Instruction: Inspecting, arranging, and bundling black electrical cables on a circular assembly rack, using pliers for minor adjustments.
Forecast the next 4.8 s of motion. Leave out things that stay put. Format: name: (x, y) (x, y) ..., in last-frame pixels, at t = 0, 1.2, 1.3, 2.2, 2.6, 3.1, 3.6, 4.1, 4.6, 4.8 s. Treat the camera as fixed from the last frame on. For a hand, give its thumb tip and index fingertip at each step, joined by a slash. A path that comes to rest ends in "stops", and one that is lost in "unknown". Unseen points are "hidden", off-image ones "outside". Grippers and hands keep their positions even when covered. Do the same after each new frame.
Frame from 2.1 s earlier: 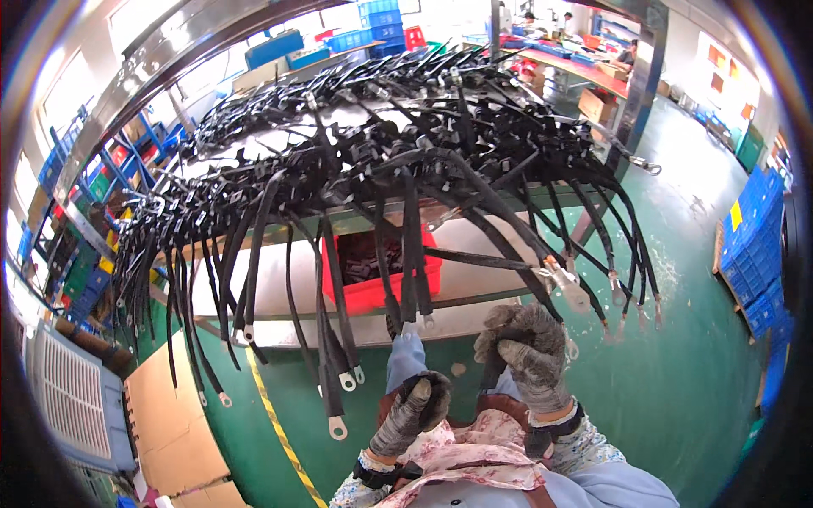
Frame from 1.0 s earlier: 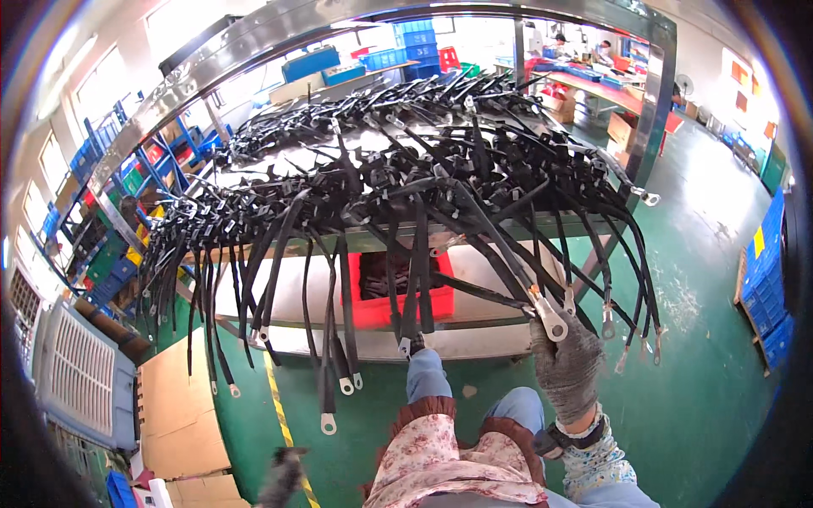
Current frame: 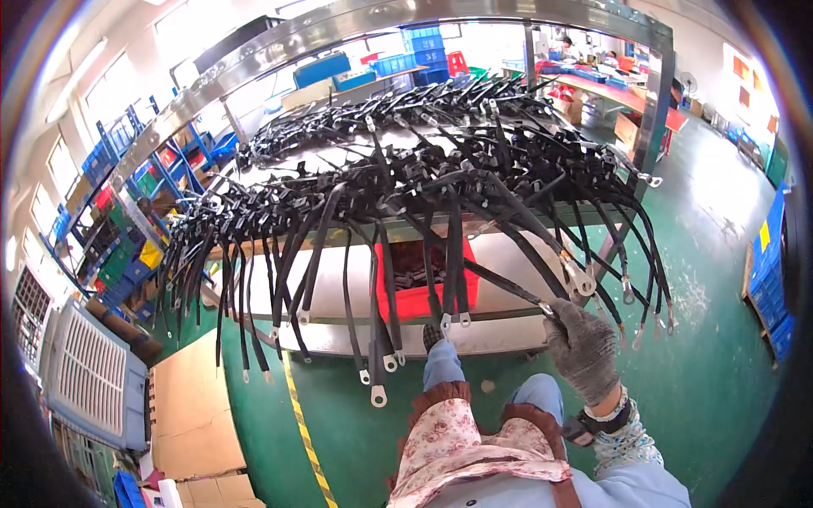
black cable with ring lug: (498, 282) hidden hidden hidden (485, 295) (492, 290) (509, 273) (509, 273) (508, 269) (485, 284)
bunch of short black sleeves: hidden hidden hidden hidden (480, 398) (484, 320) (523, 346) (529, 347) (500, 311) (488, 314)
left hand: outside outside outside (229, 385)/(224, 358) (493, 420)/(509, 390) (497, 309)/(518, 318) (537, 351)/(541, 350) (549, 358)/(551, 340) (521, 317)/(526, 326) (508, 308)/(516, 320)
right hand: (554, 321)/(560, 313) (555, 298)/(566, 279) (566, 294)/(576, 278) (567, 298)/(565, 278) (530, 335)/(532, 318) (537, 361)/(542, 348) (574, 348)/(565, 335) (563, 343)/(549, 331) (567, 305)/(566, 285) (532, 348)/(531, 332)

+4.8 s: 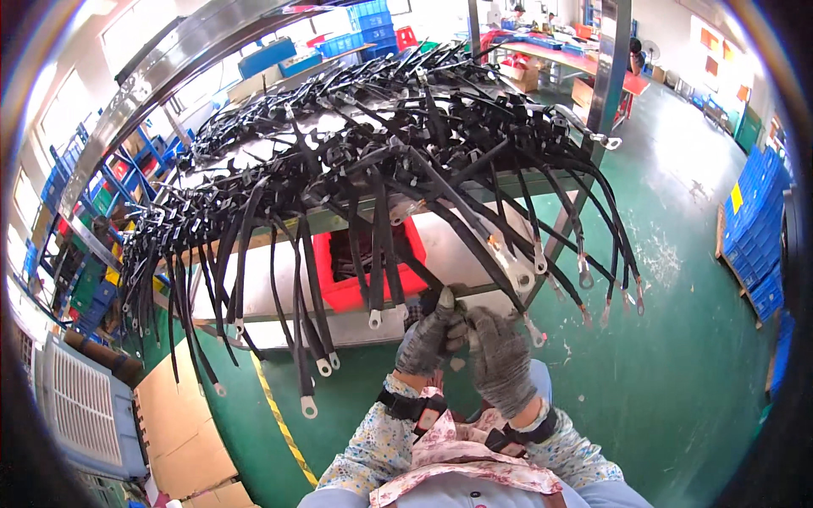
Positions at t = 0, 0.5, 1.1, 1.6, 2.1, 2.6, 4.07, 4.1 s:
black cable with ring lug: (483, 257) (483, 257) (483, 257) (483, 257) (483, 257) (483, 257) (492, 287) (491, 287)
bunch of short black sleeves: (428, 302) (412, 300) (411, 303) (413, 304) (413, 308) (413, 307) (454, 277) (453, 277)
short black sleeve: hidden (493, 348) (485, 351) (487, 363) (461, 333) (456, 329) (456, 295) (456, 295)
left hand: (448, 294)/(462, 305) (435, 298)/(446, 301) (436, 300)/(445, 304) (437, 304)/(445, 310) (438, 310)/(443, 316) (437, 309)/(443, 314) (476, 273)/(491, 282) (475, 274)/(489, 284)
right hand: (479, 337)/(476, 320) (491, 350)/(490, 335) (483, 361)/(486, 345) (482, 367)/(488, 350) (461, 346)/(469, 332) (471, 333)/(453, 342) (542, 350)/(530, 343) (540, 351)/(530, 344)

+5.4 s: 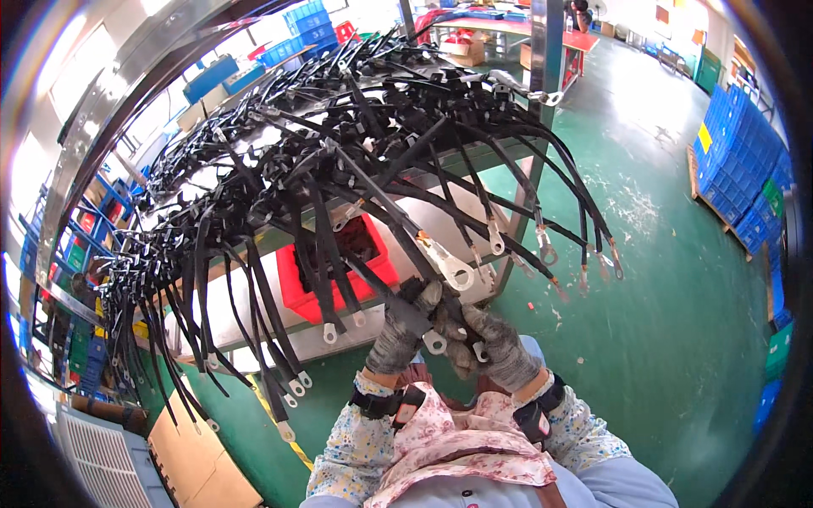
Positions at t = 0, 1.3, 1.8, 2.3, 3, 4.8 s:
black cable with ring lug: (426, 271) (272, 376) stops
bunch of short black sleeves: (409, 290) (452, 345) hidden hidden hidden hidden
short black sleeve: (462, 325) hidden (359, 349) stops
left hand: (433, 297)/(435, 294) (432, 387)/(432, 379) (401, 386)/(400, 383) outside outside outside
right hand: (479, 312)/(459, 338) (308, 505)/outside (323, 465)/(324, 469) (318, 496)/(314, 498) (502, 371)/(498, 367) (504, 370)/(505, 370)

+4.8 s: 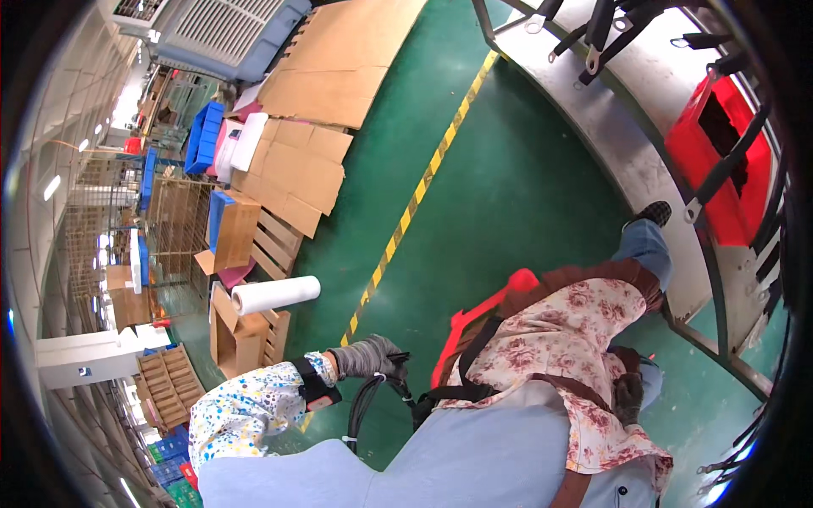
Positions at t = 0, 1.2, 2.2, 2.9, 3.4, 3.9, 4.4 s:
bunch of short black sleeves: hidden hidden (690, 360) (748, 351) (775, 339) hidden hidden
left hand: (404, 372)/(397, 367) (419, 428)/(418, 433) (672, 395)/(680, 390) (743, 380)/(747, 369) unknown
right hand: (629, 377)/(629, 377) (633, 374)/(633, 372) (704, 392)/(714, 381) unknown

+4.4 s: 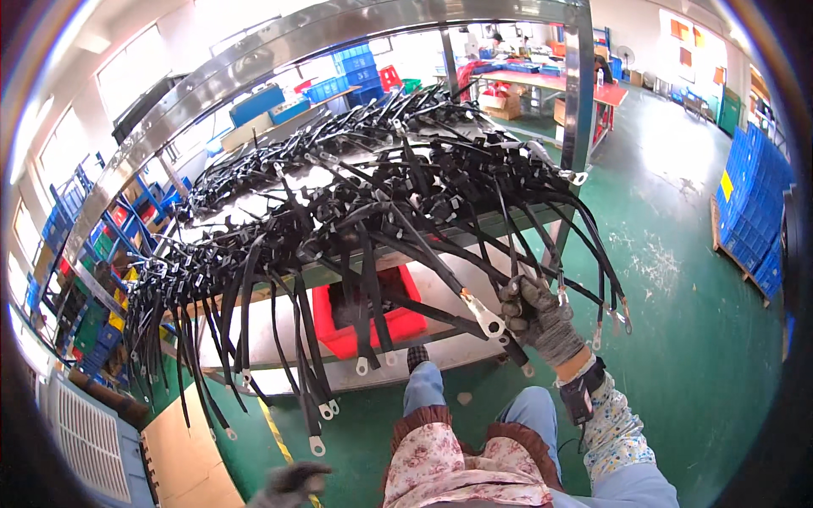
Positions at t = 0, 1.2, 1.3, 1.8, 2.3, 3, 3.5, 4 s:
short black sleeve: hidden hidden hidden (520, 329) (523, 307) (524, 279) (521, 278) (530, 301)
left hand: (320, 489)/(326, 471) (513, 258)/(516, 264) (519, 258)/(520, 265) (520, 255)/(519, 266) (522, 254)/(524, 269) (522, 260)/(525, 272) (519, 256)/(519, 272) (519, 256)/(517, 268)
right hand: (527, 281)/(519, 286) (525, 299)/(515, 296) (528, 308)/(515, 304) (527, 332)/(527, 319) (520, 309)/(529, 300) (515, 305)/(529, 280) (518, 310)/(518, 289) (514, 306)/(521, 295)

